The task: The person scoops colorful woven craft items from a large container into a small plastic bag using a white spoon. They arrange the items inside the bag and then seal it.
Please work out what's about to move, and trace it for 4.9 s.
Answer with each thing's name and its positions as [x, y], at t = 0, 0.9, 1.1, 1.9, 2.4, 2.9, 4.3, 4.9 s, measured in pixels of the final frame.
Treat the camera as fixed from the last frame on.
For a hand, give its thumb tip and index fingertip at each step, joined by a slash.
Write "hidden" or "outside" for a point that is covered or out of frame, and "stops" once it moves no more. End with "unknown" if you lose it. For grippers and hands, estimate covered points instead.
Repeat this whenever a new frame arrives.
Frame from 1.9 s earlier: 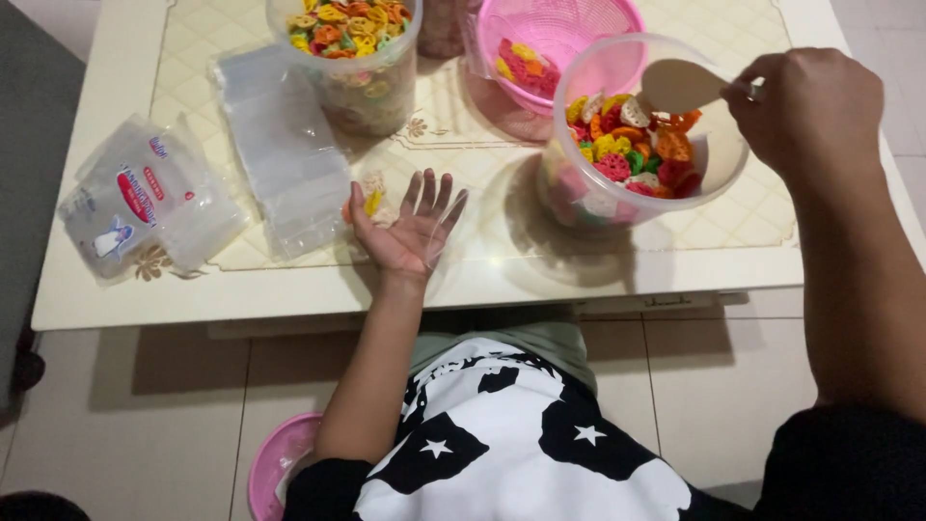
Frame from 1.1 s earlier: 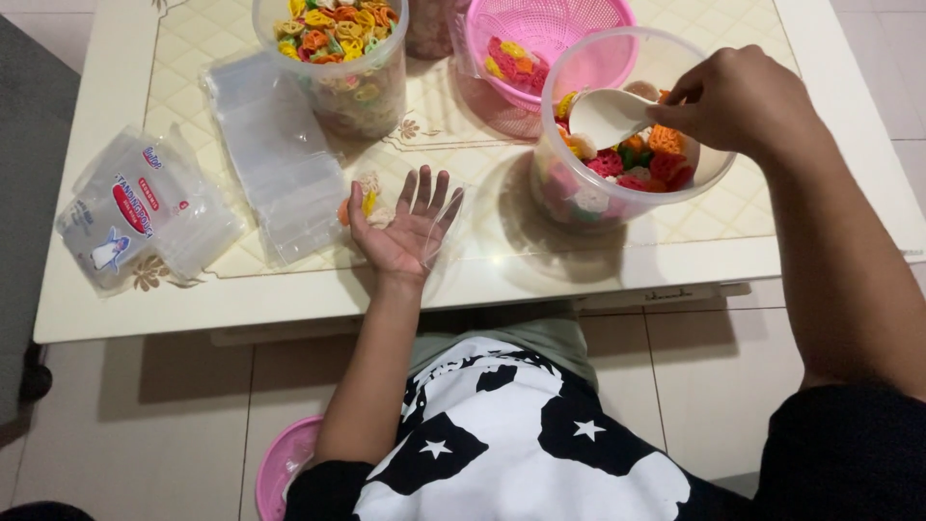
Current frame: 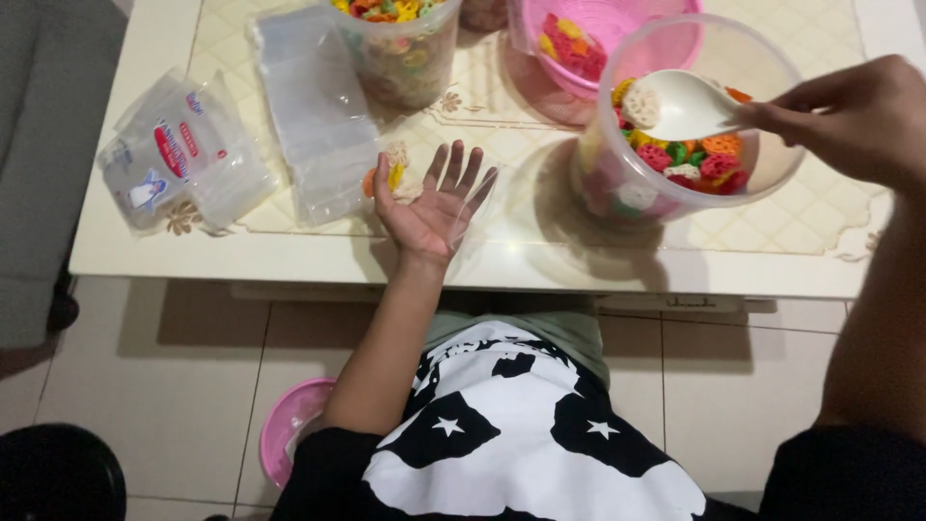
white plastic spoon: [697, 109] [540, 204] [537, 198] [525, 214] [606, 218] [743, 106] [723, 128] [568, 210]
small clear plastic bag with colorful pieces: [422, 192] [439, 180] [439, 178] [441, 176] [409, 178] [426, 187] [423, 191] [438, 186]
white woven round piece: [641, 104] [477, 212] [482, 210] [444, 188] [416, 186] [427, 191] [429, 194] [441, 199]
white woven round piece: hidden hidden hidden hidden hidden hidden [675, 134] [531, 207]
left hand: [385, 158]/[441, 150] [380, 155]/[453, 120] [371, 151]/[446, 106] [373, 144]/[454, 101] [384, 148]/[425, 107] [404, 151]/[442, 132] [385, 157]/[434, 138] [398, 161]/[450, 149]
right hand: [742, 109]/[764, 121] [579, 218]/[615, 234] [579, 222]/[621, 241] [566, 239]/[597, 255] [666, 237]/[676, 230] [788, 102]/[801, 108] [784, 119]/[802, 123] [614, 209]/[637, 222]

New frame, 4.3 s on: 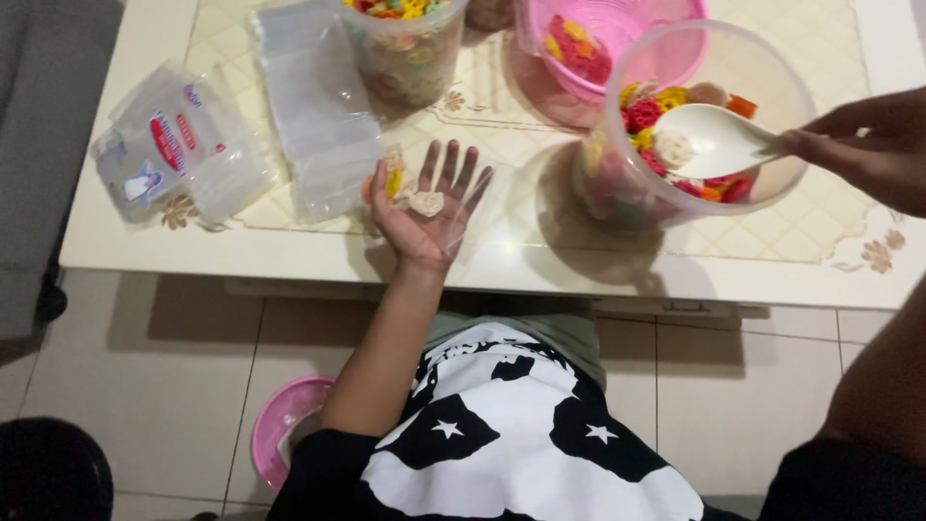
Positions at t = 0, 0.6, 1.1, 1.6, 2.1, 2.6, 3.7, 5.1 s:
white plastic spoon: [721, 143] [566, 224] [542, 223] [530, 224] [535, 211] [591, 216] [548, 160] [523, 158]
small clear plastic bag with colorful pieces: [420, 200] [435, 195] [453, 204] [453, 197] [458, 185] [433, 174] [505, 209] [511, 194]
white woven round piece: [425, 203] [438, 208] [452, 210] [444, 198] [454, 181] [424, 168] [480, 213] [477, 188]
white woven round piece: [673, 148] [529, 219] [498, 205] [474, 194] [484, 172] [448, 153] [498, 197] [497, 180]
left hand: [382, 166]/[432, 146] [395, 170]/[447, 157] [416, 176]/[461, 171] [410, 171]/[453, 155] [438, 174]/[480, 148] [427, 185]/[433, 174] [462, 245]/[484, 226] [492, 229]/[491, 207]
right hand: [781, 137]/[798, 141] [612, 225]/[635, 237] [576, 223]/[609, 242] [575, 233]/[576, 192] [576, 226]/[608, 239] [641, 257]/[646, 251] [575, 196]/[576, 178] [567, 188]/[578, 175]

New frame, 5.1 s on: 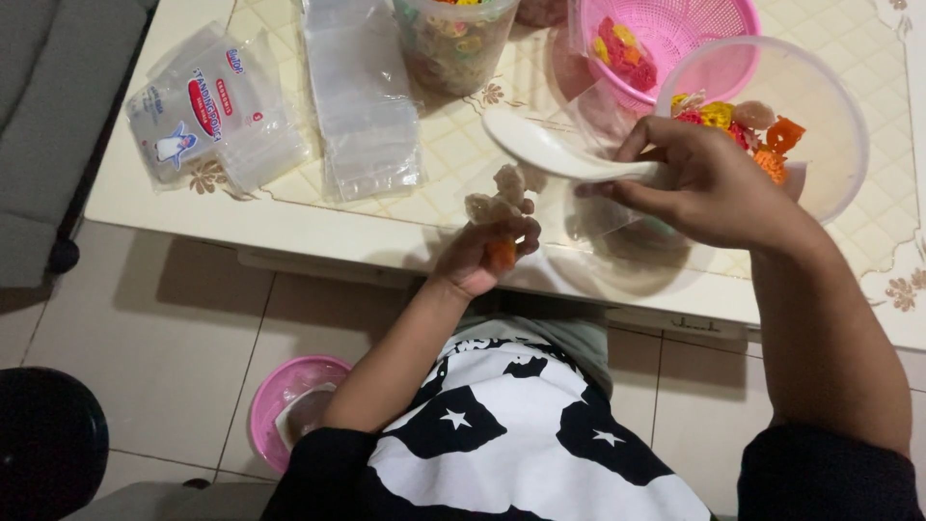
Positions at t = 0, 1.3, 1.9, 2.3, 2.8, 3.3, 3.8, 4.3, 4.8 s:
white plastic spoon: [567, 156] [590, 165] [586, 188] [600, 178] [611, 117] [600, 126] [550, 186] [555, 169] [582, 119]
small clear plastic bag with colorful pieces: [547, 191] [557, 197] [553, 205] [553, 207] [554, 214] [552, 201] [553, 222] [496, 248] [480, 231]
white woven round piece: [509, 182] [511, 182] [512, 186] [522, 187] [527, 197] [530, 167] hidden hidden hidden
white woven round piece: [531, 177] [535, 177] [536, 191] [546, 193] [548, 195] [549, 181] [518, 213] hidden hidden
left hand: [521, 225]/[521, 203] [509, 221]/[543, 217] [508, 222]/[519, 241] [492, 203]/[528, 230] [498, 204]/[524, 209] [478, 175]/[482, 154] [568, 272]/[554, 145] [502, 233]/[562, 247] [501, 189]/[550, 238]
right hand: [608, 191]/[622, 179] [636, 199]/[634, 173] [638, 220]/[646, 207] [641, 220]/[649, 203] [636, 185]/[634, 178] [625, 191]/[632, 210] [592, 227]/[570, 197] [588, 247]/[565, 208] [587, 209]/[580, 200]

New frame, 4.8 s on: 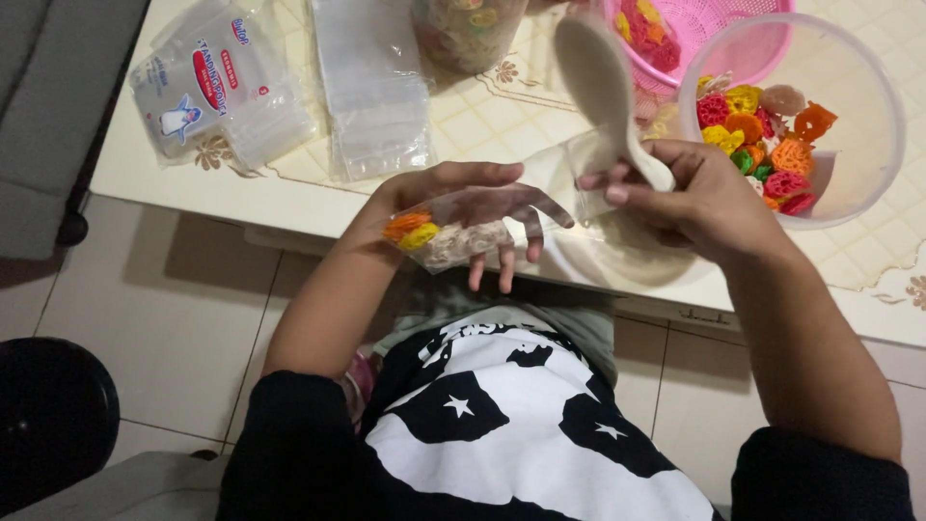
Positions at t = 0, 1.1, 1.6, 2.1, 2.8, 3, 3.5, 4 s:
white plastic spoon: [608, 101] [543, 264] [731, 58] [817, 82] [765, 101] [758, 102] [743, 122] [792, 99]
small clear plastic bag with colorful pieces: [495, 217] [495, 198] [474, 179] [484, 184] [487, 182] [489, 180] stops
red woven round piece: [710, 111] [710, 111] [710, 111] [710, 111] [711, 115] [707, 117] [710, 116] [755, 86]
left hand: [519, 174]/[568, 227] [526, 156]/[549, 221] [486, 164]/[556, 164] [478, 149]/[546, 157] [484, 156]/[539, 152] [486, 152]/[541, 149] [503, 157]/[544, 140] [515, 208]/[532, 108]
right hand: [608, 198]/[601, 188] [586, 290]/[558, 258] [795, 99]/[768, 127] [871, 82]/[882, 91] [823, 105]/[833, 109] [814, 107]/[832, 107] [788, 124]/[807, 128] [847, 99]/[873, 119]

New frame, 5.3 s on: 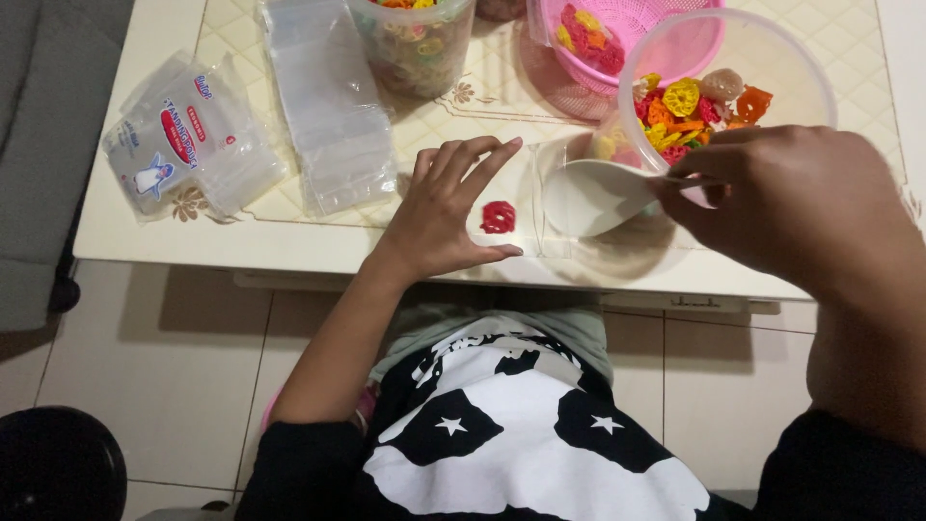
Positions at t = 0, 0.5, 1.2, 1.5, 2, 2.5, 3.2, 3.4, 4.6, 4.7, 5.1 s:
white plastic spoon: [611, 194] [566, 152] [564, 169] [558, 198] [549, 188] [536, 209] [513, 230] [486, 247] [758, 70] [748, 81] [708, 84]
small clear plastic bag with colorful pieces: [499, 205] [510, 200] [502, 190] [494, 195] [487, 190] [479, 190] [481, 174] [479, 189] [456, 170] [457, 172] [462, 175]
red woven round piece: [498, 217] [497, 205] [514, 205] [504, 212] [496, 207] [487, 215] [496, 193] [479, 203] [460, 175] stops
left hand: [518, 256]/[516, 145] [544, 234]/[509, 144] [466, 198]/[469, 181] [434, 164]/[473, 193] [425, 159]/[469, 160] [444, 199]/[447, 173] [403, 167]/[491, 148] [426, 168]/[504, 161] [448, 144]/[447, 140] [442, 143]/[444, 138] [454, 151]/[454, 143]
right hand: [669, 188]/[704, 202] [592, 222]/[602, 175] [593, 204]/[579, 173] [595, 223]/[569, 189] [578, 223]/[564, 200] [574, 228]/[550, 213] [543, 248]/[531, 232] [532, 253]/[518, 229] [811, 90]/[825, 92] [794, 98]/[817, 95] [762, 78]/[768, 76]

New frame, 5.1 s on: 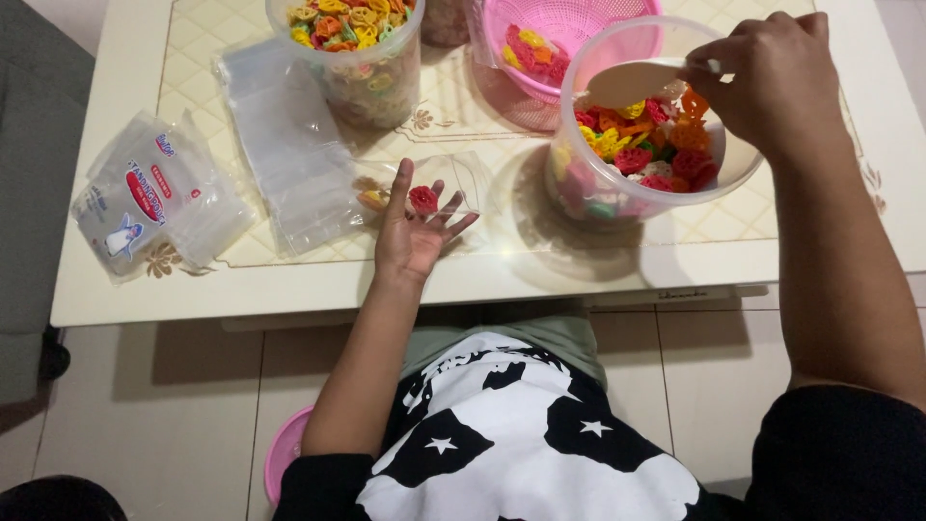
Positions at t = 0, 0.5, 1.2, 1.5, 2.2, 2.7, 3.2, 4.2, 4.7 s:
white plastic spoon: [642, 81] [630, 89] [623, 98] [630, 96] [646, 108] [656, 108] [627, 107] [657, 74] [577, 173]
red woven round piece: [586, 119] [586, 119] [581, 113] [593, 112] [603, 123] [605, 118] [583, 123] [613, 75] [526, 182]
left hand: [405, 173]/[411, 164] [418, 175]/[422, 169] [417, 171]/[425, 171] [414, 172]/[422, 170] [415, 174]/[420, 166] [418, 173]/[421, 164] [419, 174]/[422, 165] [416, 176]/[423, 172] [424, 178]/[438, 175]
right hand: [690, 69]/[696, 67] [664, 85]/[674, 74] [659, 97]/[673, 87] [667, 88]/[693, 94] [688, 98]/[712, 101] [696, 100]/[727, 102] [669, 101]/[688, 104] [710, 73]/[734, 86] [634, 172]/[644, 168]

